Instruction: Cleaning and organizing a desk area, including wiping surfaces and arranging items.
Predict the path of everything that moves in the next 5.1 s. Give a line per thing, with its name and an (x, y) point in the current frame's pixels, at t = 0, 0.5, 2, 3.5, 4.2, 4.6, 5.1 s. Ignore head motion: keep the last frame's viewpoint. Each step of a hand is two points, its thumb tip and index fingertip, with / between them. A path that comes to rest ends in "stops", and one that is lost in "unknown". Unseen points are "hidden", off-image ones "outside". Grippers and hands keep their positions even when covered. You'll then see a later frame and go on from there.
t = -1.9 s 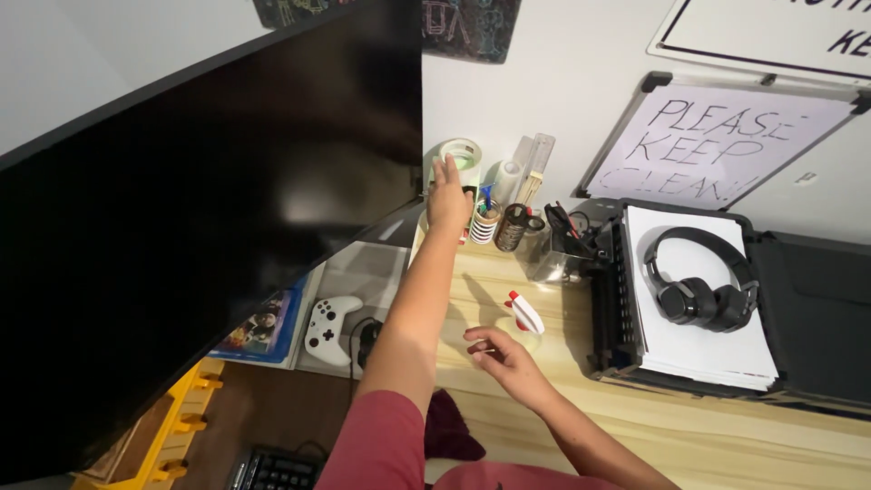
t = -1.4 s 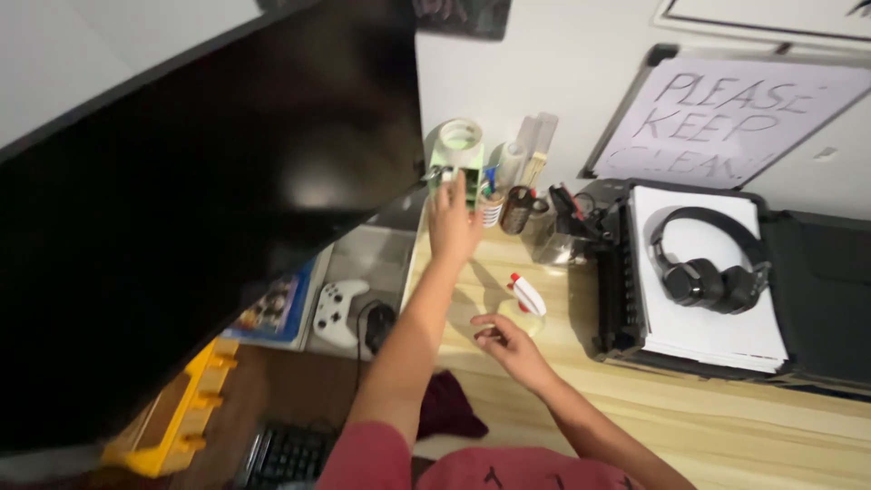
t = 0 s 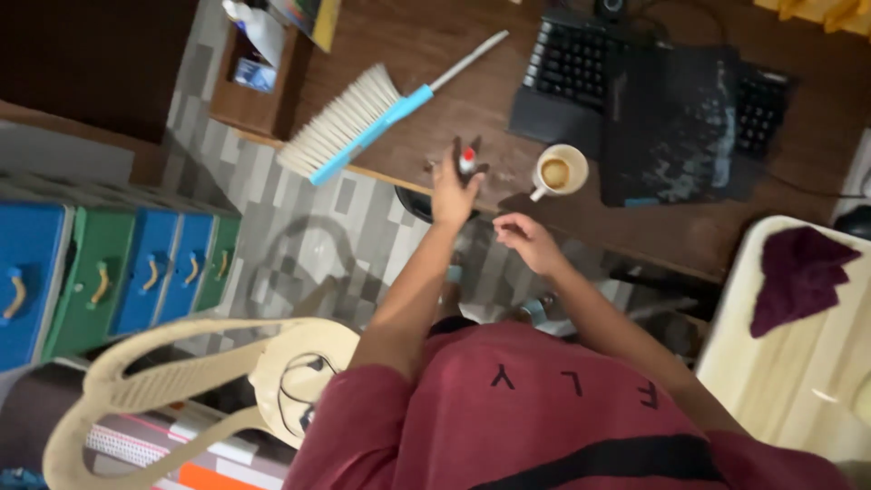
small bottle with red cap: (467, 162) (439, 204) (304, 163) (325, 144) hidden hidden hidden
black patterned mouse pad: (670, 125) (670, 125) (670, 125) (670, 125) (670, 125) (699, 73) (754, 121)
maroon cloth: (800, 276) (800, 276) (800, 276) (800, 276) (800, 276) (800, 276) (841, 149)
left hand: (481, 176)/(450, 142) (442, 213)/(438, 190) (284, 232)/(272, 217) (573, 248)/(570, 246) (657, 148)/(658, 130) (647, 121)/(612, 98) (681, 154)/(654, 136)
right hand: (501, 236)/(495, 226) (435, 210)/(436, 194) (303, 158)/(305, 157) (655, 249)/(661, 238) (707, 151)/(745, 137) (703, 147)/(718, 141) (803, 171)/(809, 162)

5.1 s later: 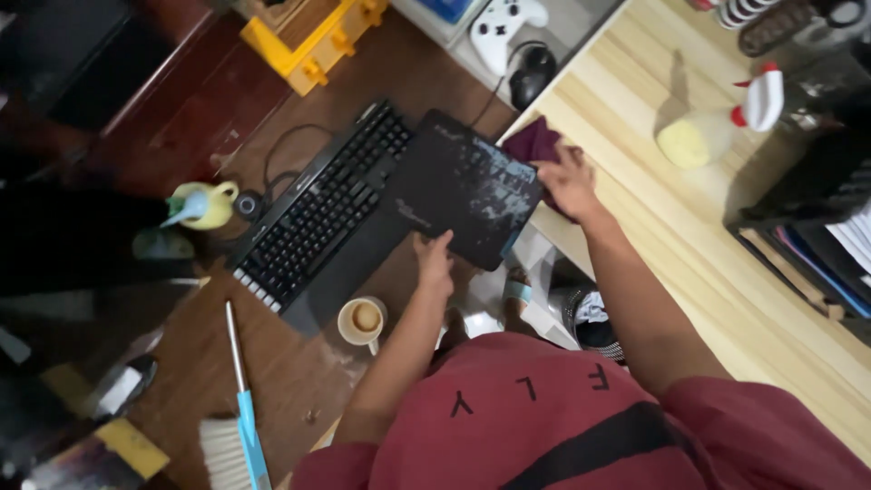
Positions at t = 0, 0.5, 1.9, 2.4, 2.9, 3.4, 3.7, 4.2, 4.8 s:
black patterned mouse pad: (463, 188) (462, 195) (427, 204) (544, 134) (582, 156) stops
maroon cloth: (539, 147) (620, 183) (581, 93) (573, 246) (484, 231) (457, 240) (466, 240) (441, 210) (441, 210)
black computer mouse: (532, 76) (532, 76) (532, 76) (532, 76) (532, 76) (523, 73) (524, 81) (538, 86) (577, 167)
left hand: (451, 236)/(421, 230) (450, 229)/(439, 215) (411, 238)/(396, 200) (520, 176)/(515, 139) (469, 225)/(467, 206) (441, 255)/(431, 236) (450, 249)/(440, 229) (495, 217)/(490, 171) (504, 149)/(504, 133)
right hand: (538, 173)/(533, 161) (597, 205)/(619, 177) (543, 116)/(543, 83) (573, 273)/(559, 257) (488, 199)/(481, 177) (492, 88)/(528, 40) (507, 76)/(547, 31) (534, 106)/(571, 46) (583, 193)/(606, 142)

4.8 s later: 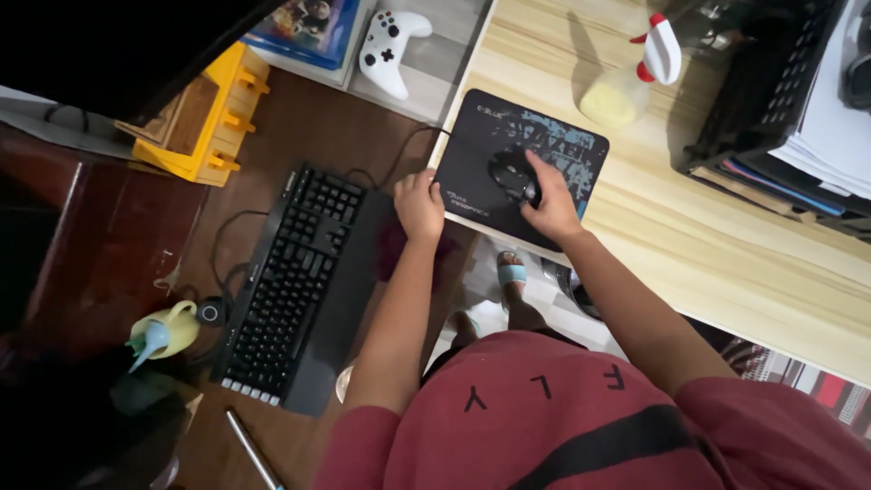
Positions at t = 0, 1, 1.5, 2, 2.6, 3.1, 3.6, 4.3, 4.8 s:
maroon cloth: (392, 250) (392, 250) (453, 335) outside outside outside outside outside outside
black computer mouse: (514, 177) (520, 279) (520, 279) (520, 279) (520, 279) (520, 279) hidden hidden hidden
spray bottle with red and white trigger: (630, 82) (636, 113) (519, 200) outside outside stops
white mug: (344, 385) (344, 385) (344, 385) (344, 385) (344, 385) (366, 425) outside outside outside
blue brush with white bristles: (255, 452) (255, 452) (255, 452) (255, 452) (255, 452) (255, 452) (255, 452) (255, 452) outside
left hand: (438, 184)/(432, 169) (457, 259)/(431, 232) (460, 330)/(441, 321) outside outside outside outside outside outside
right hand: (527, 205)/(530, 153) (603, 137)/(662, 106) (505, 199)/(517, 165) (374, 484)/(352, 447) (356, 482)/(346, 465) (396, 398)/(397, 399) (287, 444)/(289, 441) outside outside

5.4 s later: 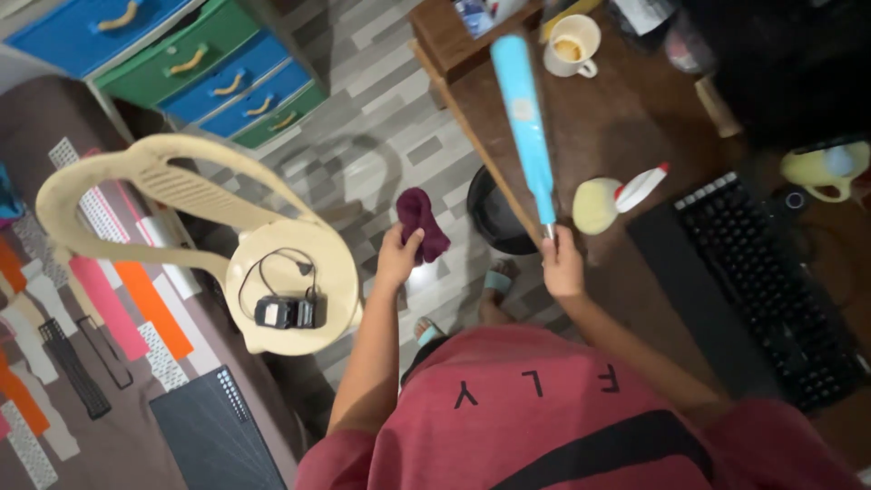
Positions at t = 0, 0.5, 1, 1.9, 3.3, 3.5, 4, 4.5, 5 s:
maroon cloth: (422, 225) (241, 209) (366, 383) (299, 308) (316, 439) outside outside outside outside
blue brush with white bristles: (524, 125) (222, 75) (255, 322) (171, 245) (193, 394) (193, 394) (193, 394) hidden hidden
black battery charger with cord: (286, 312) (286, 312) (286, 312) (286, 312) (257, 457) outside outside outside outside
left hand: (422, 231)/(419, 229) (287, 210)/(281, 209) (379, 373)/(374, 384) (318, 295)/(306, 291) (295, 408)/(290, 385) (350, 470)/(341, 439) outside outside outside
right hand: (542, 238)/(543, 229) (325, 99)/(329, 109) (332, 263)/(324, 259) (275, 222)/(248, 217) (235, 372)/(235, 371) (274, 432)/(262, 434) outside outside outside

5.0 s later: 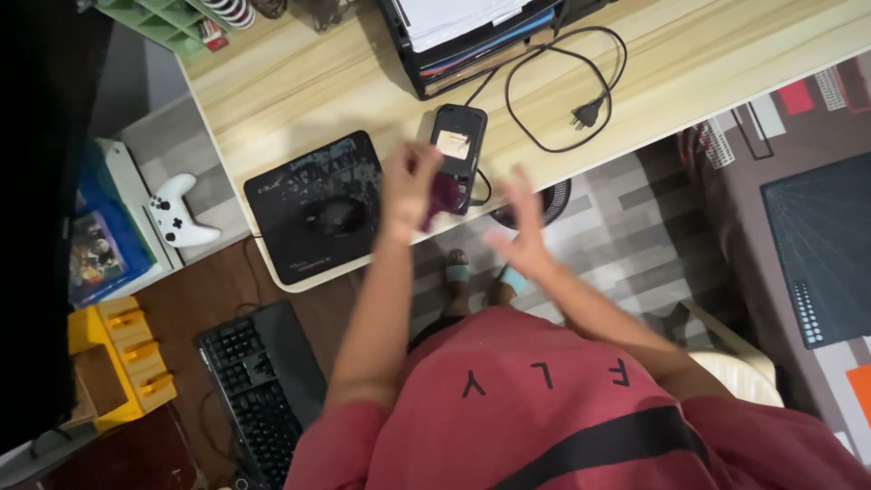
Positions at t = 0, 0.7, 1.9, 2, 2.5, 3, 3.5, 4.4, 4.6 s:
maroon cloth: (441, 196) (501, 140) (430, 137) (417, 146) (470, 119) (508, 154) (450, 178) (508, 250) (504, 282)
black battery charger with cord: (455, 154) (451, 152) (453, 175) (462, 170) (461, 173) (462, 174) (453, 157) (480, 183) (476, 200)
left hand: (442, 155)/(435, 154) (473, 196)/(425, 159) (466, 214)/(413, 158) (466, 215)/(409, 158) (463, 218)/(410, 159) (466, 220)/(414, 164) (472, 227)/(438, 187) (457, 147)/(444, 130) (450, 178)/(440, 167)
right hand: (484, 235)/(502, 182) (478, 183)/(488, 166) (440, 155)/(445, 149) (432, 187)/(428, 173) (507, 135)/(500, 126) (517, 167)/(518, 156) (487, 196)/(503, 171) (524, 213)/(531, 200) (531, 212)/(527, 200)

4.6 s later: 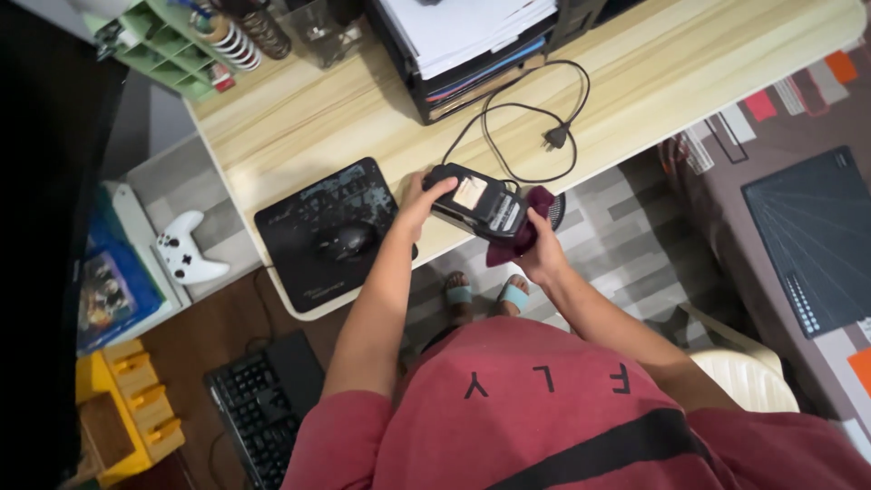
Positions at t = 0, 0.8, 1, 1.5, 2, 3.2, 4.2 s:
maroon cloth: (523, 229) (276, 330) (221, 354) (135, 349) (135, 349) (272, 234) (240, 242)
black battery charger with cord: (476, 201) (330, 210) (295, 201) (262, 197) (225, 195) (202, 234) (197, 213)
left hand: (452, 180)/(440, 173) (279, 231)/(293, 220) (247, 219)/(256, 210) (213, 217)/(218, 208) (191, 222)/(195, 230) (158, 276)/(179, 257) (170, 242)/(171, 253)
right hand: (530, 210)/(524, 201) (401, 194)/(390, 192) (387, 235)/(382, 211) (471, 200)/(466, 183) (356, 117)/(342, 101) (301, 203)/(298, 182) (135, 99)/(138, 100)

